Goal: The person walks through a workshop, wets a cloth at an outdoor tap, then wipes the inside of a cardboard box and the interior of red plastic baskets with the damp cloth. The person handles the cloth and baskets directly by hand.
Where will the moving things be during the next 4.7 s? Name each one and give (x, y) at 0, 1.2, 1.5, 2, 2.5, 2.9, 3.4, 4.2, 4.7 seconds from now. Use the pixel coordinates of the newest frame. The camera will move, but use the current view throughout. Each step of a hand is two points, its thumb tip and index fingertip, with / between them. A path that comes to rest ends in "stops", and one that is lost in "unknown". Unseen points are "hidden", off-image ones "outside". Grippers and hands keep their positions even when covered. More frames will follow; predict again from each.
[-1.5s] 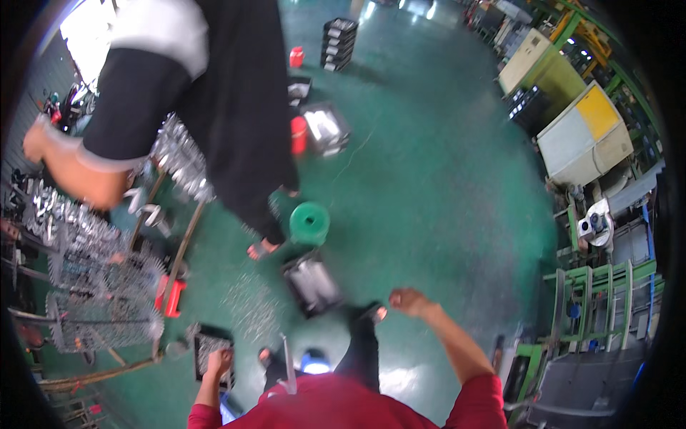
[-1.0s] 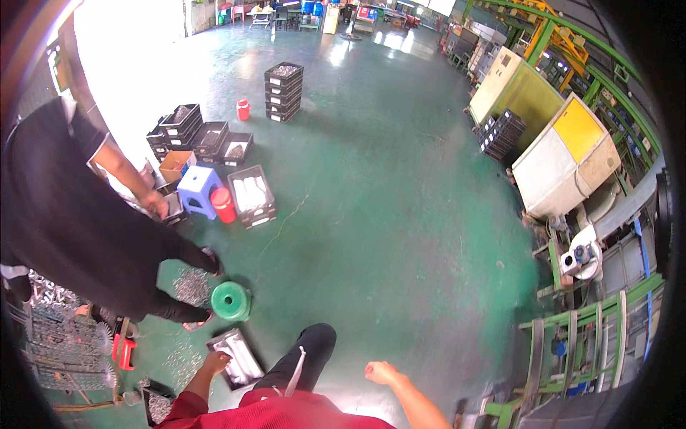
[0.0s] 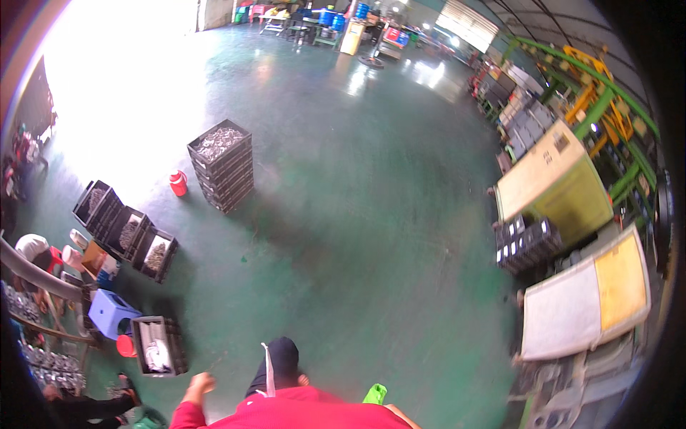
left hand: (209, 382)/(208, 383) (262, 142)/(258, 146) (309, 63)/(309, 63) (259, 93)/(257, 96) (277, 34)/(277, 35) (257, 55)/(255, 57) (254, 22)/(254, 23) (229, 21)/(229, 22) (229, 14)/(230, 14)
right hand: (373, 404)/(378, 405) (358, 114)/(363, 119) (349, 89)/(351, 93) (328, 57)/(328, 60) (307, 40)/(309, 42) (299, 34)/(300, 36) (282, 25)/(282, 26) (254, 14)/(253, 16) (241, 13)/(240, 15)

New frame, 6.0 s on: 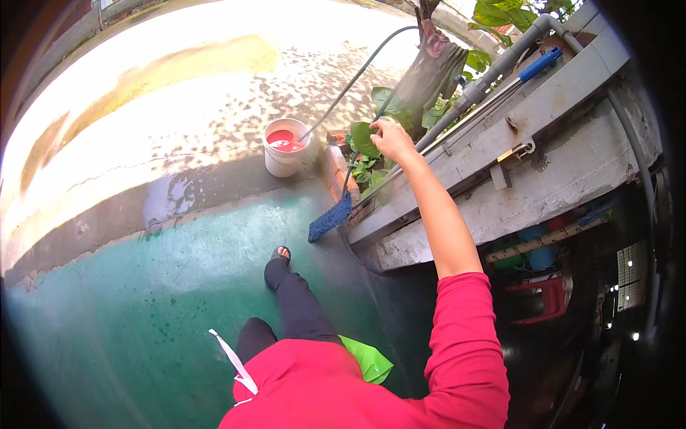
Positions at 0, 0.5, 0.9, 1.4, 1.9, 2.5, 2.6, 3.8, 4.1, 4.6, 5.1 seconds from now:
grey cloth: (431, 73) (431, 73) (431, 73) (447, 70) (448, 75) (452, 64) (463, 48) (239, 161) (251, 155) (257, 149) (256, 138)
pink cloth: (434, 41) (438, 42) (503, 50) (492, 58) (489, 52) (478, 45) (478, 45) hidden hidden hidden hidden
red plastic water scoop: (281, 140) (281, 140) (281, 140) (281, 140) (281, 140) (281, 140) (281, 140) (279, 148) (282, 135) (274, 109) (282, 119)
left hand: (239, 370)/(246, 370) (219, 214)/(223, 224) (274, 81)/(271, 84) (449, 62)/(446, 59) (458, 57)/(457, 54) outside (349, 6)/(355, 11) (234, 143)/(238, 145) (252, 138)/(252, 142) (261, 135)/(259, 139) (256, 123)/(253, 125)
right hand: (372, 137)/(371, 129) (440, 46)/(443, 43) (533, 29)/(540, 33) (505, 68)/(511, 74) (479, 75)/(490, 76) (478, 39)/(483, 46) (492, 22)/(502, 29) (287, 152)/(288, 144) (299, 140)/(303, 135) (291, 114)/(294, 105) (295, 132)/(302, 124)

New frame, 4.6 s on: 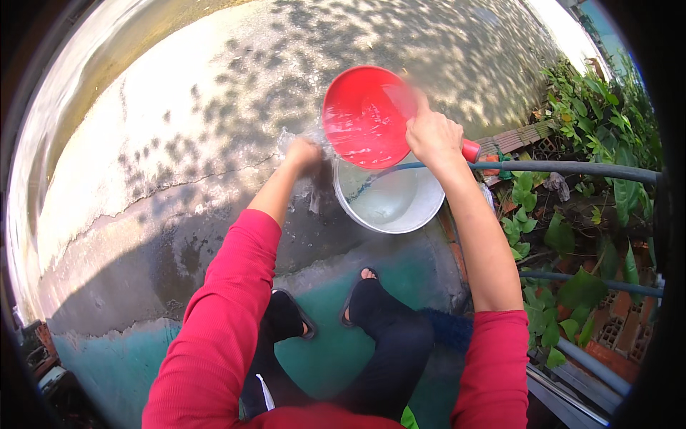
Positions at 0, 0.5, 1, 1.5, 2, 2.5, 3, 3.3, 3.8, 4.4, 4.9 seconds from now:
grey cloth: (314, 166) (308, 155) (244, 138) (233, 130) (253, 123) (269, 149) (277, 140) (283, 142) (311, 124) (319, 94) (201, 138)
red plastic water scoop: (370, 117) (391, 139) (346, 107) (346, 107) (346, 107) (346, 107) (390, 151) (410, 124) (412, 23) (405, 174) (378, 174)
left hand: (321, 148)/(316, 151) (307, 131)/(298, 133) (190, 123)/(201, 136) (209, 106)/(234, 89) (220, 108)/(242, 119) (258, 124)/(254, 126) (274, 129)/(270, 132) (286, 110)/(281, 110) (323, 96)/(319, 102) (329, 54)/(315, 52) (126, 136)/(148, 145)
right hand: (416, 123)/(418, 89) (418, 162)/(430, 134) (261, 129)/(263, 105) (224, 99)/(238, 80) (260, 65)/(248, 89) (360, 160)/(377, 147) (388, 209)/(397, 206) (410, 212)/(417, 203) (415, 136)/(425, 115) (405, 205)/(422, 172) (162, 138)/(175, 102)

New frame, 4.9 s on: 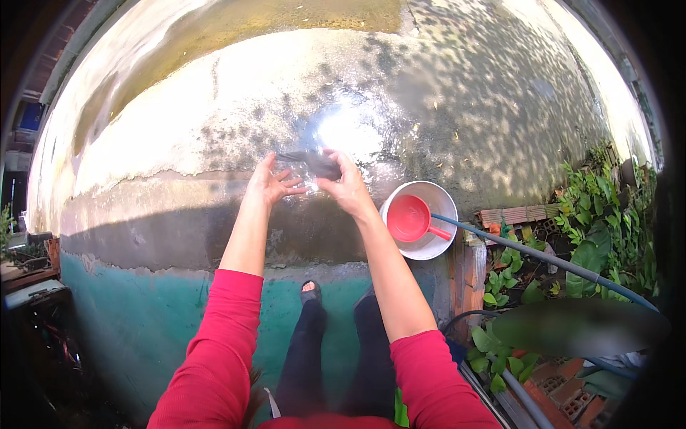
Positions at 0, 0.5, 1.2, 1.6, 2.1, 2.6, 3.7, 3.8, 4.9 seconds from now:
grey cloth: (313, 164) (283, 163) (228, 167) (270, 175) (343, 237) hidden outside outside outside
left hand: (273, 152)/(284, 161) (282, 148)/(269, 139) (253, 187)/(239, 186) (286, 192)/(279, 183) (348, 253)/(335, 244) (377, 285)/(379, 270) outside outside outside
right hand: (316, 177)/(324, 157) (280, 141)/(281, 141) (204, 120)/(206, 131) (265, 131)/(269, 152) (377, 204)/(365, 211) (426, 258)/(405, 257) outside outside outside

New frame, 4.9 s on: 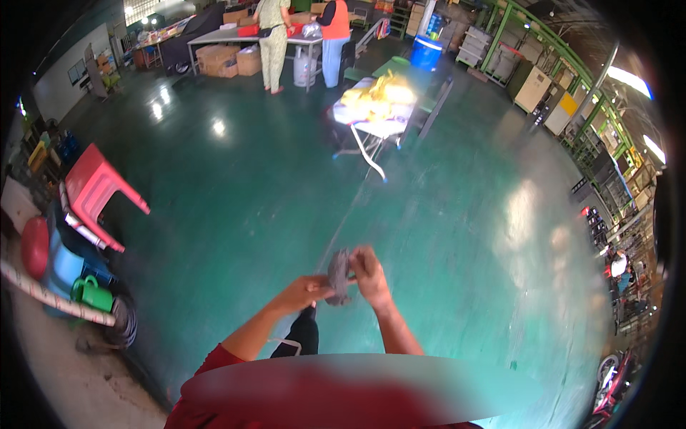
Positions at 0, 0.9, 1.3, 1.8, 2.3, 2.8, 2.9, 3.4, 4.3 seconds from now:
grey cloth: (340, 277) (477, 156) (497, 187) (498, 150) (502, 126) (495, 114) (490, 105) (483, 75) (446, 47)
left hand: (328, 283)/(334, 276) (388, 184)/(384, 185) (439, 153)/(436, 155) (460, 138)/(457, 140) (465, 114)/(463, 116) (472, 106)/(469, 107) (470, 103)/(468, 104) (467, 88)/(464, 89) (447, 48)/(444, 50)
right hand: (354, 256)/(352, 256) (488, 154)/(488, 157) (502, 182)/(502, 187) (498, 146)/(499, 150) (508, 126)/(508, 128) (495, 112)/(495, 115) (493, 104)/(493, 106) (482, 73)/(482, 74) (446, 43)/(444, 44)

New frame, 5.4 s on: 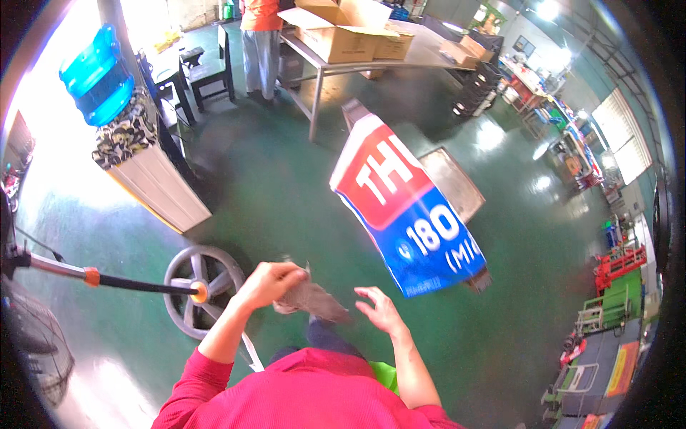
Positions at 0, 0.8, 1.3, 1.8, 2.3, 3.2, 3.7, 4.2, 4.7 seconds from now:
grey cloth: (309, 299) (286, 67) (360, 63) (375, 31) (362, 21) (337, 34) (336, 25) (370, 43) (416, 44)
left hand: (301, 277)/(302, 275) (289, 32)/(293, 36) (346, 54)/(357, 38) (337, 10)/(342, 16) (325, 9)/(336, 17) (322, 3)/(337, 13) (321, 8)/(336, 19) (324, 15)/(329, 22) (342, 45)/(344, 51)
right hand: (356, 301)/(354, 289) (298, 81)/(289, 82) (360, 64)/(364, 61) (380, 26)/(378, 24) (348, 20)/(349, 19) (327, 33)/(328, 28) (323, 25)/(324, 20) (363, 38)/(364, 42) (402, 43)/(406, 43)

